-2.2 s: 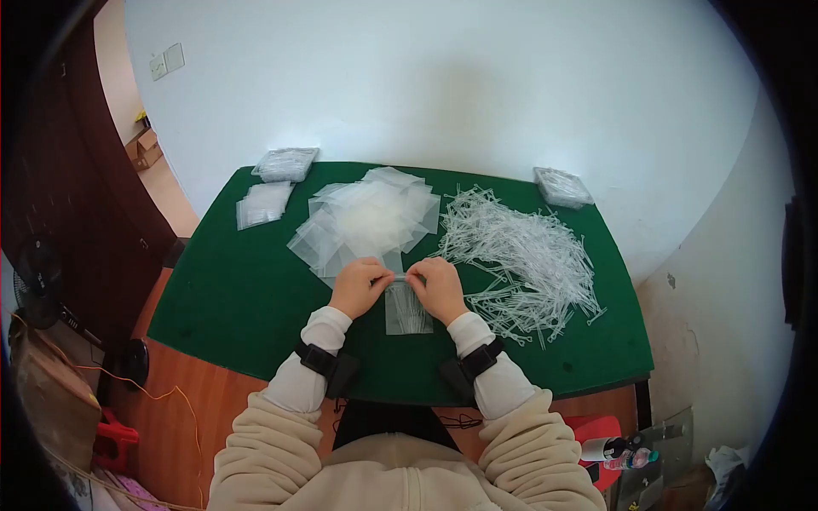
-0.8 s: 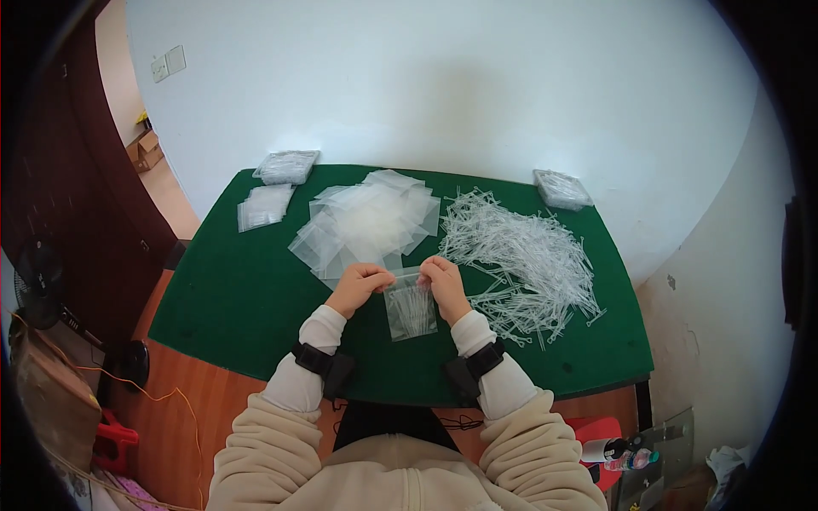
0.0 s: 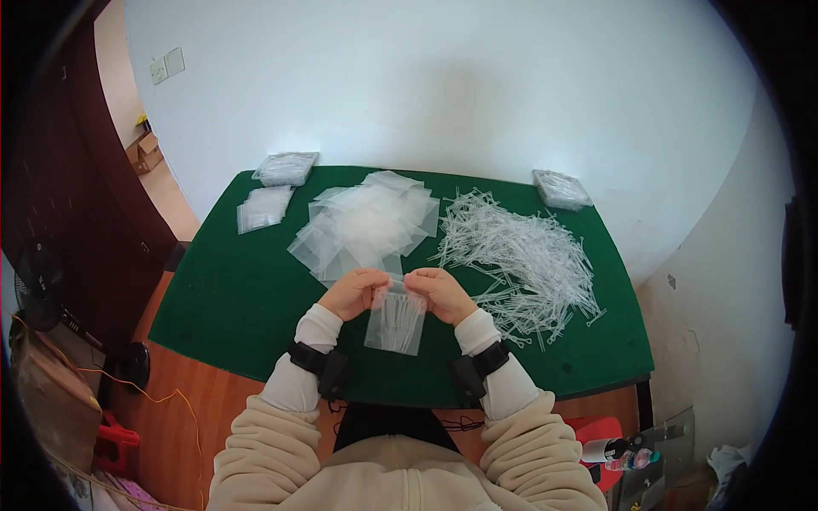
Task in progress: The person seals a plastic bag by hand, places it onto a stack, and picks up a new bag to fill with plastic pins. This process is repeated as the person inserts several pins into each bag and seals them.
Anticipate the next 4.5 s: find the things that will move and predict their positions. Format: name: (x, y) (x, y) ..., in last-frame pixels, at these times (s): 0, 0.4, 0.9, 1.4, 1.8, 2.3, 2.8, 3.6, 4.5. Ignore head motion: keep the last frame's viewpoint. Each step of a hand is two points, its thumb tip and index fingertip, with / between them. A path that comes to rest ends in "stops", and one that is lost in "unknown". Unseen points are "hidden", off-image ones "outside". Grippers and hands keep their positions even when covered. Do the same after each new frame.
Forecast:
clear zip bag filled with pins: (396, 318) (396, 331) (399, 314) (417, 312) (410, 323) (413, 323) (413, 325) (411, 325) (416, 306)
left hand: (385, 274)/(389, 281) (395, 290)/(393, 298) (387, 279)/(389, 285) (393, 290)/(395, 298) (396, 290)/(400, 296) (399, 289)/(399, 295) (401, 293)/(397, 294) (401, 294)/(396, 293) (394, 285)/(393, 291)
right hand: (407, 278)/(405, 286) (400, 295)/(398, 301) (406, 281)/(407, 288) (416, 273)/(416, 279) (403, 283)/(403, 290) (405, 279)/(408, 286) (403, 282)/(406, 289) (402, 282)/(406, 290) (420, 266)/(423, 276)

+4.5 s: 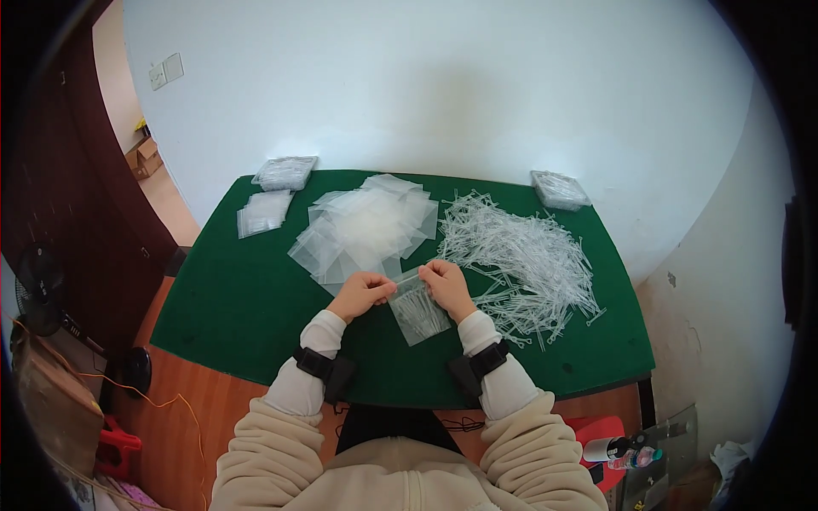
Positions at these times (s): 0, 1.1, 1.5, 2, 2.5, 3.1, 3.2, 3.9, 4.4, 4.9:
clear zip bag filled with pins: (417, 308) (410, 322) (402, 314) (397, 319) (394, 321) (408, 314) (408, 316) (411, 313) (417, 302) (410, 311)
left hand: (394, 287)/(393, 294) (394, 292)/(392, 291) (388, 286)/(382, 284) (395, 293)/(390, 289) (394, 292)/(392, 290) (388, 290)/(384, 288) (389, 291)/(386, 289) (390, 288)/(387, 288) (385, 283)/(384, 284) (395, 289)/(402, 276)
right hand: (419, 268)/(423, 279) (403, 292)/(407, 291) (413, 286)/(417, 284) (411, 285)/(413, 283) (409, 285)/(413, 286) (419, 281)/(423, 278) (411, 286)/(415, 279) (416, 283)/(420, 281) (424, 269)/(422, 273) (402, 277)/(400, 284)

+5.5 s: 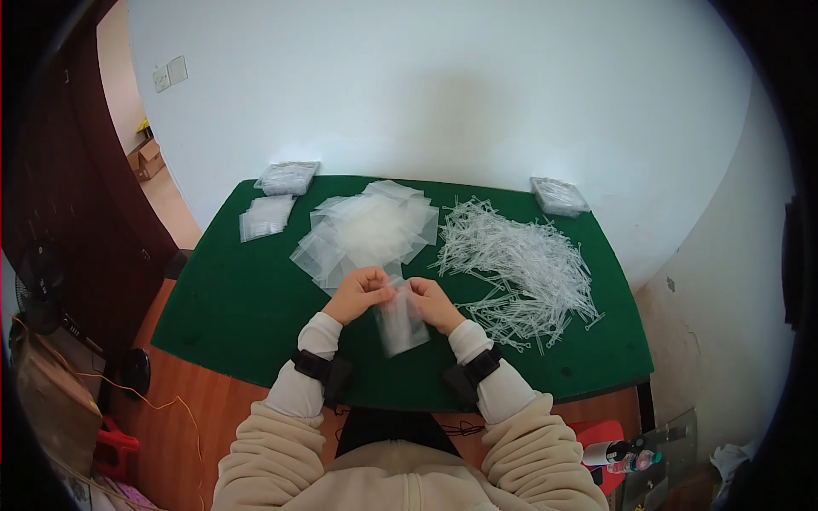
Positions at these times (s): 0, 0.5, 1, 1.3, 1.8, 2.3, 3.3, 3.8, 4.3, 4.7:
clear zip bag filled with pins: (400, 321) (400, 327) (402, 329) (410, 317) (412, 329) (413, 320) (404, 324) (411, 332) (415, 316) (418, 313)
right hand: (399, 287)/(399, 294) (399, 294)/(400, 297) (403, 291)/(405, 293) (414, 283)/(417, 287) (404, 299)/(406, 298) (417, 290)/(421, 289) (414, 292)/(417, 291) (406, 302)/(410, 301) (421, 284)/(424, 286) (422, 275)/(422, 280)

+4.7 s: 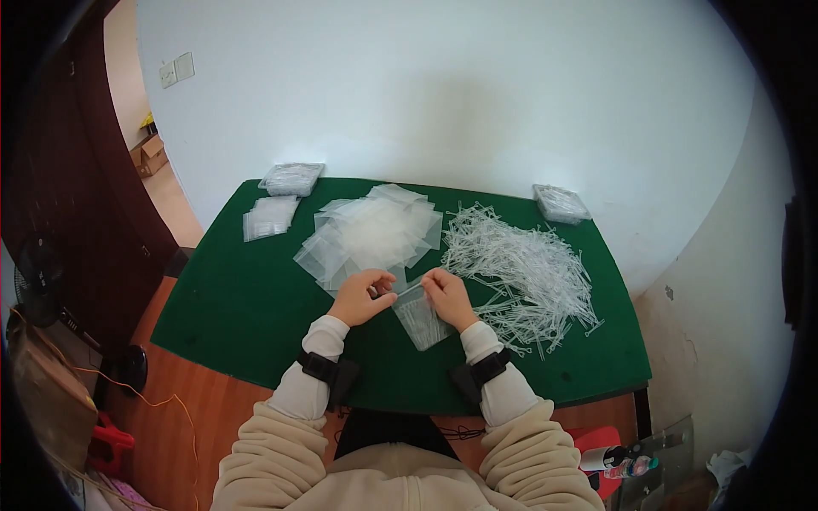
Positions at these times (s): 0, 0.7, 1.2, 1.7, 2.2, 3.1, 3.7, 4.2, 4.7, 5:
clear zip bag filled with pins: (421, 316) (405, 284) (411, 285) (307, 235) (263, 221) (275, 224) (264, 221) stops
left hand: (395, 292)/(390, 289) (384, 275)/(382, 283) (388, 276)/(389, 284) (298, 229)/(301, 233) (249, 215)/(249, 221) (279, 222)/(249, 210) (299, 221)/(267, 200) (298, 210)/(281, 202) stops
right hand: (425, 278)/(425, 283) (424, 276)/(425, 284) (439, 268)/(439, 274) (411, 283)/(413, 289) (402, 297)/(407, 303) (404, 299)/(408, 305) (399, 301)/(405, 308) stops

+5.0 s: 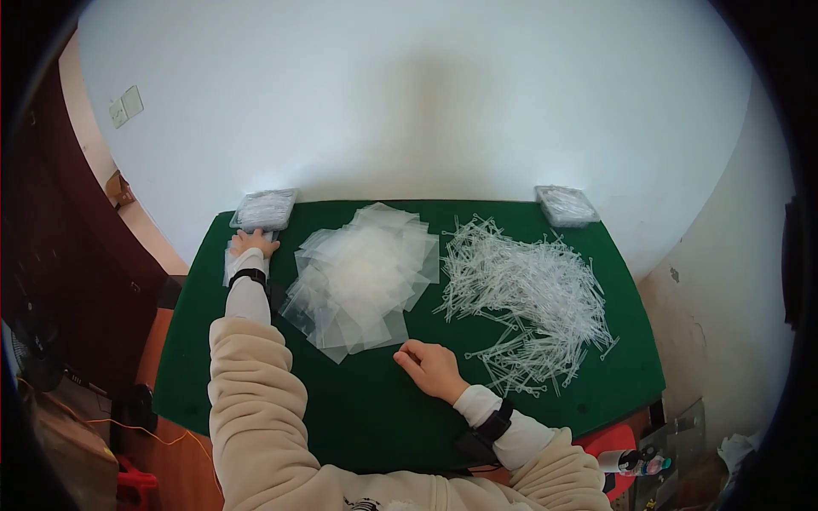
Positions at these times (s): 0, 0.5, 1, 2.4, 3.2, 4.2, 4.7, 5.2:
small bunch of clear plastic pins: hidden hidden hidden (460, 322) (433, 331) (402, 324) (412, 322) (426, 329)
left hand: (276, 244)/(259, 230) (277, 244)/(258, 229) (269, 263)/(234, 252) (433, 351)/(435, 334) (424, 324)/(425, 313) (396, 320)/(409, 320) (415, 327)/(426, 322) (420, 331)/(432, 328)
right hand: (397, 354)/(404, 354) (397, 352)/(403, 352) (391, 351)/(399, 351) (472, 324)/(472, 325) (439, 345)/(438, 337) (458, 335)/(464, 330) (458, 335)/(460, 329) (445, 348)/(440, 316)

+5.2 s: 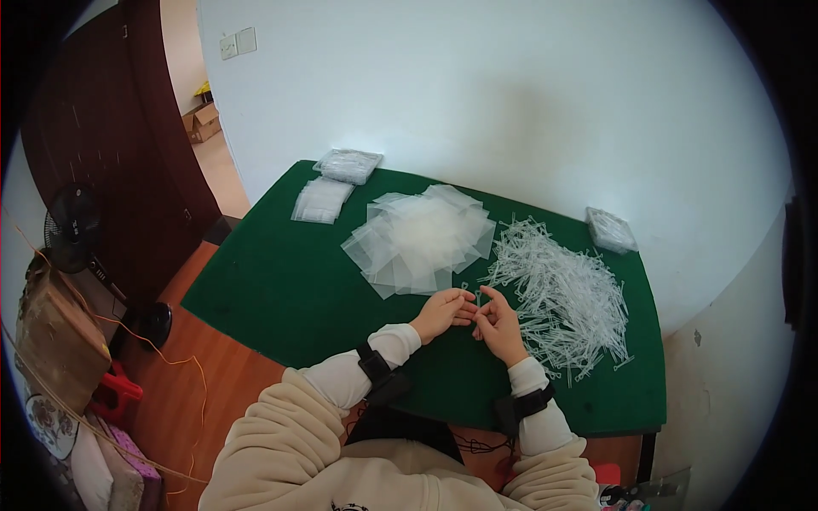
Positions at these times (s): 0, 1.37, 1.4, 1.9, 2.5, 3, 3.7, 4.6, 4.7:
small bunch of clear plastic pins: (468, 296) (478, 310) (477, 311) (448, 280) (451, 283) (454, 284) (456, 282) (469, 299) (468, 297)
left hand: (463, 296)/(473, 298) (474, 314)/(485, 320) (473, 314)/(485, 321) (448, 282)/(459, 283) (451, 284)/(463, 285) (453, 285)/(464, 290) (453, 281)/(467, 285) (472, 299)/(483, 304) (468, 297)/(480, 303)
right hand: (480, 318)/(484, 287) (480, 308)/(485, 297) (480, 309)/(485, 298) (488, 314)/(499, 298) (503, 317)/(515, 309) (510, 315)/(515, 314) (480, 309)/(478, 310) (467, 319)/(465, 326) (466, 320)/(465, 324)

